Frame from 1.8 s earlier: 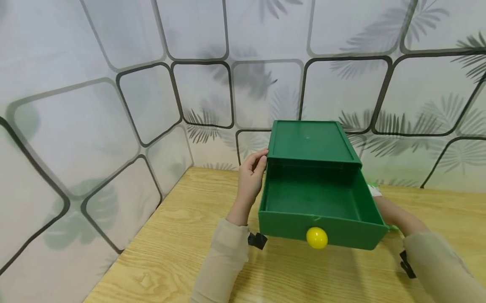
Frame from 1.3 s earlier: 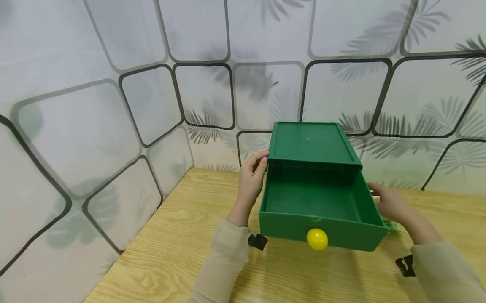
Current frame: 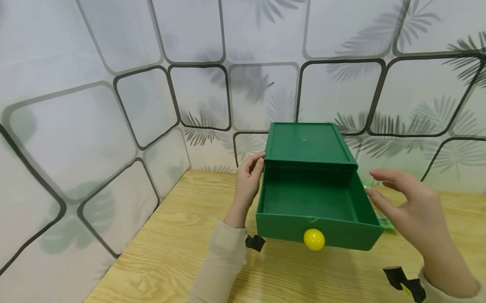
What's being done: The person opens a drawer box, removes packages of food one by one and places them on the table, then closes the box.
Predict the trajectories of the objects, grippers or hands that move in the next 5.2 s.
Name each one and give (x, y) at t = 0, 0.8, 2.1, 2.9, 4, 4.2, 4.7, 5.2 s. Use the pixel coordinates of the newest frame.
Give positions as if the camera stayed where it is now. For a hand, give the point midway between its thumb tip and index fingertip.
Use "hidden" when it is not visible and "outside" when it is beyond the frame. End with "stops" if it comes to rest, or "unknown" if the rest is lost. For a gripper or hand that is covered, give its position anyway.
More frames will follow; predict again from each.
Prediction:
green drawer with yellow knob: (316, 217) (316, 217) (316, 216) (315, 215) (315, 195) (314, 191) (313, 185) (312, 181)
right hand: (368, 183) (340, 224) (305, 250) (306, 248) (306, 215) (306, 209) (306, 198) (305, 190)

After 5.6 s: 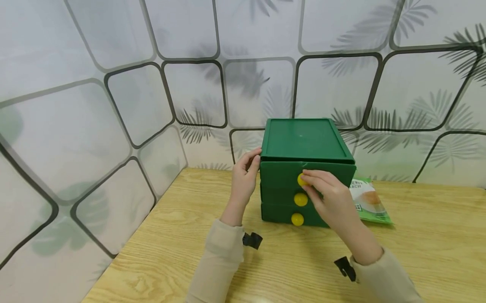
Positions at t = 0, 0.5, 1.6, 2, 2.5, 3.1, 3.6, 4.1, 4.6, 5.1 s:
right hand: (301, 183) (301, 180) (306, 184) (308, 190) (305, 195) (302, 198) (299, 200) (298, 202) stops

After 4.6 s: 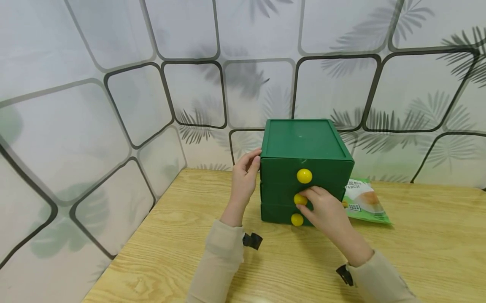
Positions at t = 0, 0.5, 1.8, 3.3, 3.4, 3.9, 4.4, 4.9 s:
green drawer with yellow knob: (302, 197) (302, 197) (302, 198) (303, 200) (302, 200) (303, 202) (304, 205) (305, 210)
right hand: (298, 203) (298, 204) (298, 204) (299, 208) (299, 208) (299, 211) (301, 218) (303, 225)

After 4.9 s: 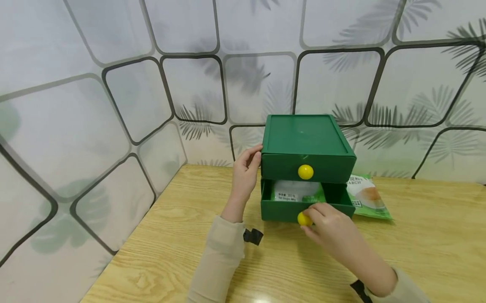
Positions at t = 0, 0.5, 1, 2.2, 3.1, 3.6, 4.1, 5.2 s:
green drawer with yellow knob: (306, 207) (307, 211) (308, 215) (308, 217) (310, 223) (311, 226) stops
right hand: (304, 222) (302, 230) (302, 233) (305, 238) (306, 249) (307, 253) (305, 258) (303, 261)

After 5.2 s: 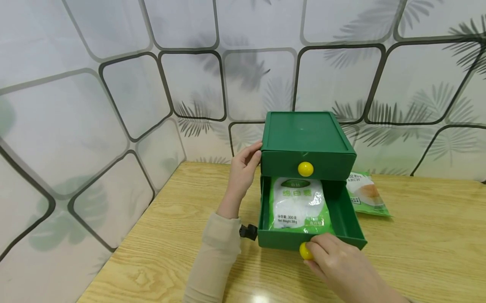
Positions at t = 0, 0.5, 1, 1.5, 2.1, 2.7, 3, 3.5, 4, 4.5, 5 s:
right hand: (303, 258) (305, 256) (315, 238) (318, 218) (319, 214) (319, 222) (315, 222) (312, 219) (309, 211) (307, 200) (302, 207)

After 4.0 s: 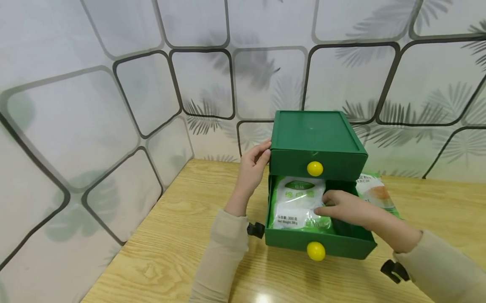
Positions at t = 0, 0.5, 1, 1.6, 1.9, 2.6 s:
right hand: (318, 211) (315, 200) (311, 207) (310, 199) (313, 198) (318, 192)

